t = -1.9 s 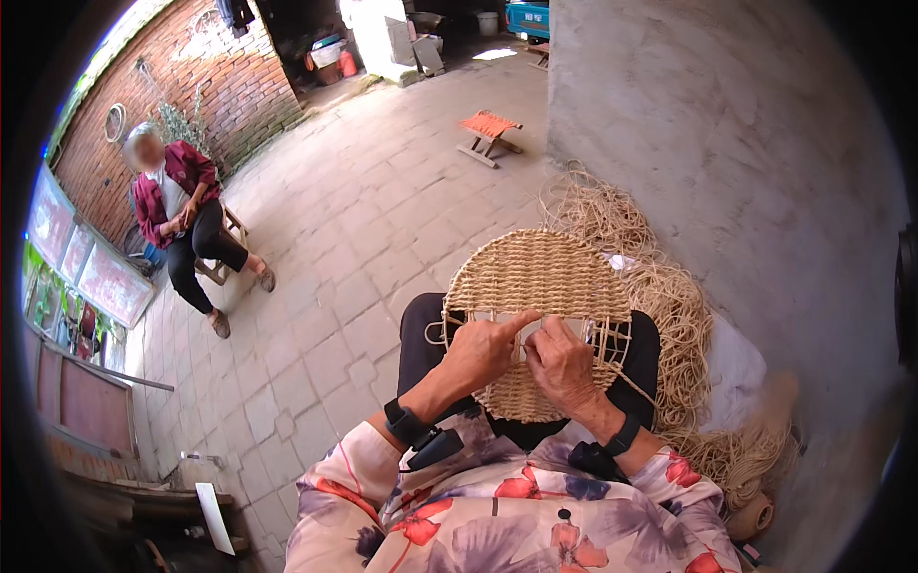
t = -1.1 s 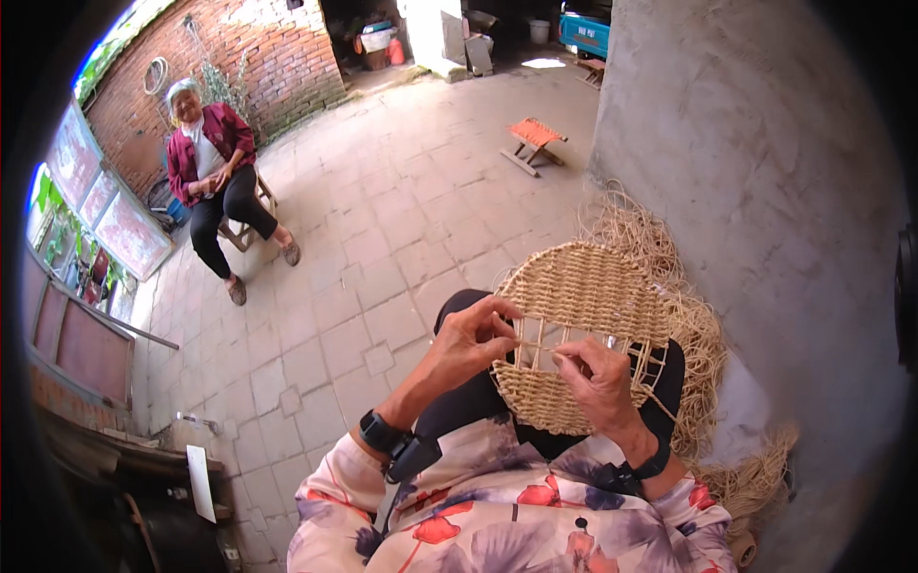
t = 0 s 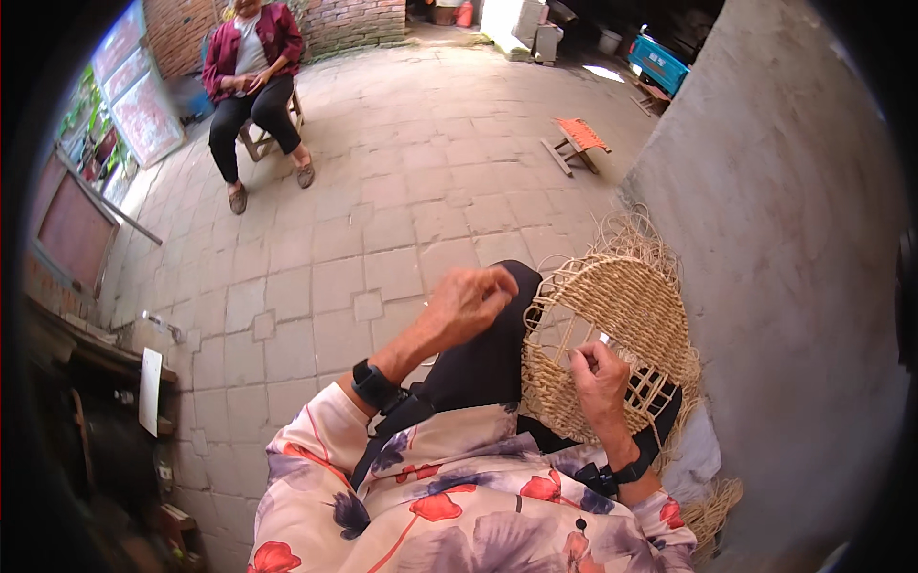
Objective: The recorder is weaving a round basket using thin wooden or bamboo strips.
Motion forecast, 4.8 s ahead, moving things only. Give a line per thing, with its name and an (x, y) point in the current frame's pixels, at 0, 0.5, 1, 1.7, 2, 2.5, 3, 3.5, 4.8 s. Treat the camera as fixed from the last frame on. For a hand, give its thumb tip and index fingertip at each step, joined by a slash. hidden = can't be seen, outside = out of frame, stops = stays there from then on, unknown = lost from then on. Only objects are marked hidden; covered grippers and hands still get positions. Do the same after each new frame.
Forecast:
thin tan weaving strand: (551, 341) (557, 343) (559, 349) (536, 359) (526, 357) (521, 334) (531, 339) (530, 346) (572, 357)
left hand: (500, 294)/(506, 290) (532, 346)/(534, 337) (539, 342)/(598, 315) (509, 377)/(516, 364) (511, 367)/(513, 361) (500, 333)/(499, 325) (512, 338)/(506, 339) (524, 339)/(514, 335) (554, 353)/(558, 343)
right hand: (575, 354)/(578, 357) (581, 359)/(580, 347) (574, 356)/(574, 336) (558, 331)/(569, 326) (539, 346)/(550, 345) (540, 337)/(551, 336) (552, 370)/(554, 363) (549, 348)/(550, 348) (579, 369)/(587, 368)

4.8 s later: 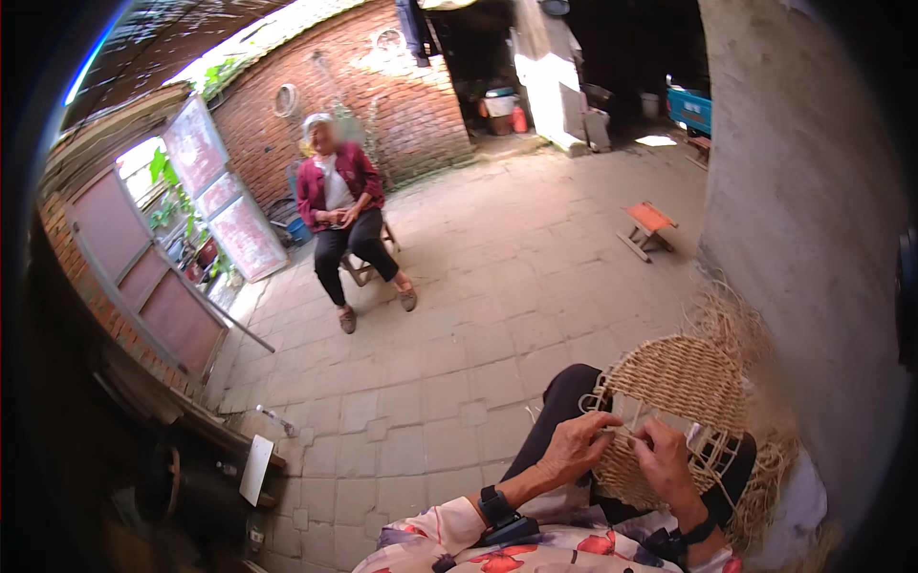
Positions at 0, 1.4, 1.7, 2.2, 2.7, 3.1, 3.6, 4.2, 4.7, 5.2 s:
left hand: (609, 430)/(611, 421) (610, 440)/(616, 435) (598, 410)/(599, 412) (602, 410)/(602, 414) (604, 429)/(599, 431) (614, 431)/(613, 429) (617, 434)/(616, 432) (603, 419)/(604, 415) (601, 422)/(605, 415) (626, 442)/(629, 436)
right hand: (634, 441)/(641, 440) (628, 436)/(627, 437) (652, 416)/(655, 412) (638, 440)/(642, 435) (640, 440)/(641, 439) (641, 437)/(636, 438) (634, 439)/(631, 438) (634, 442)/(639, 438) (644, 448)/(650, 446) (646, 443)/(649, 441)

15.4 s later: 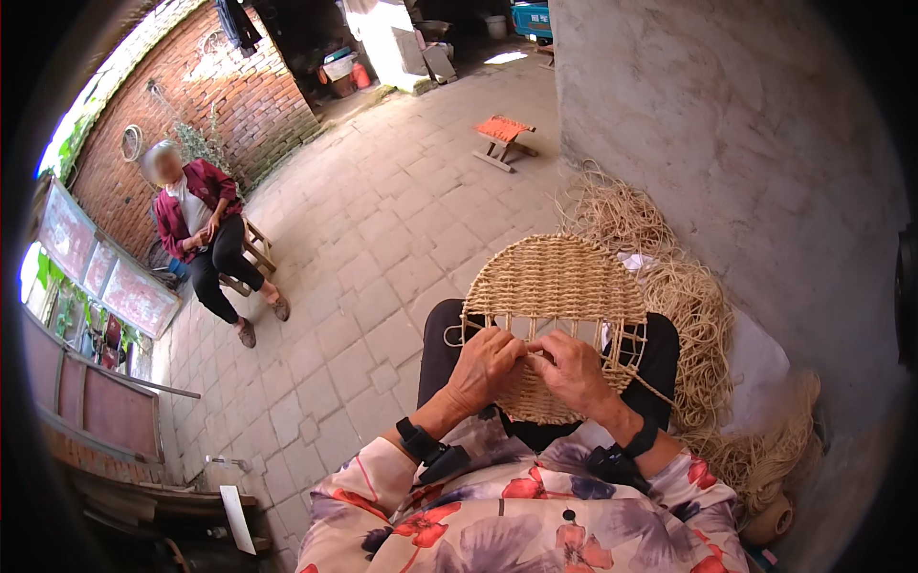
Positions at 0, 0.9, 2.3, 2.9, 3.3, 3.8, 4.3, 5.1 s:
thin tan weaving strand: (528, 352) (514, 360) (485, 356) (470, 347) (472, 353) (465, 350) (470, 354) (501, 346)
left hand: (523, 360)/(518, 356) (490, 360)/(495, 351) (475, 366)/(478, 356) (454, 359)/(452, 351) (462, 362)/(457, 357) (465, 356)/(462, 352) (440, 359)/(439, 354) (475, 356)/(475, 353)
right hand: (534, 360)/(536, 350) (533, 363)/(536, 360) (490, 363)/(488, 354) (489, 357)/(491, 354) (486, 361)/(487, 357) (478, 358)/(462, 346) (502, 350)/(493, 347) (535, 345)/(526, 327)

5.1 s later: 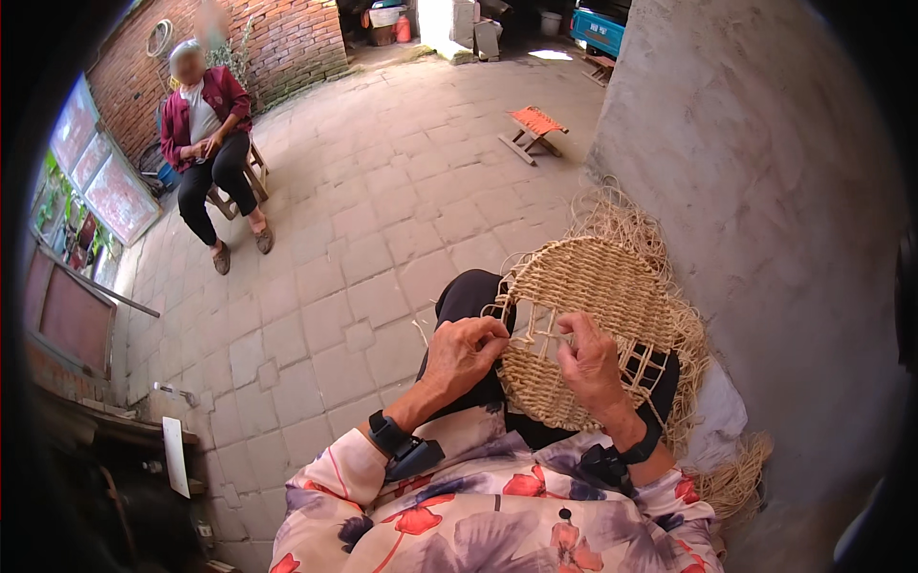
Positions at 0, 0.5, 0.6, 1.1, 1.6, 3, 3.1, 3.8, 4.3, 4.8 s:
thin tan weaving strand: (532, 338) (532, 354) (533, 353) (579, 347) (560, 353) (648, 395) (650, 392) (635, 379) (641, 369) (634, 371)
left hand: (503, 342)/(502, 339) (503, 341)/(509, 335) (504, 339)/(510, 335) (535, 358)/(539, 351) (532, 357)/(534, 350) (574, 381)/(578, 365) (573, 383)/(575, 370) (608, 382)/(621, 375) (612, 378)/(623, 369) (623, 374)/(621, 369)
right hand: (565, 345)/(563, 325) (555, 364)/(558, 357) (556, 367)/(559, 362) (617, 360)/(618, 343) (583, 367)/(584, 361) (668, 409)/(667, 409) (670, 392)/(670, 386) (649, 384)/(653, 384) (652, 375)/(654, 377) (643, 374)/(646, 373)

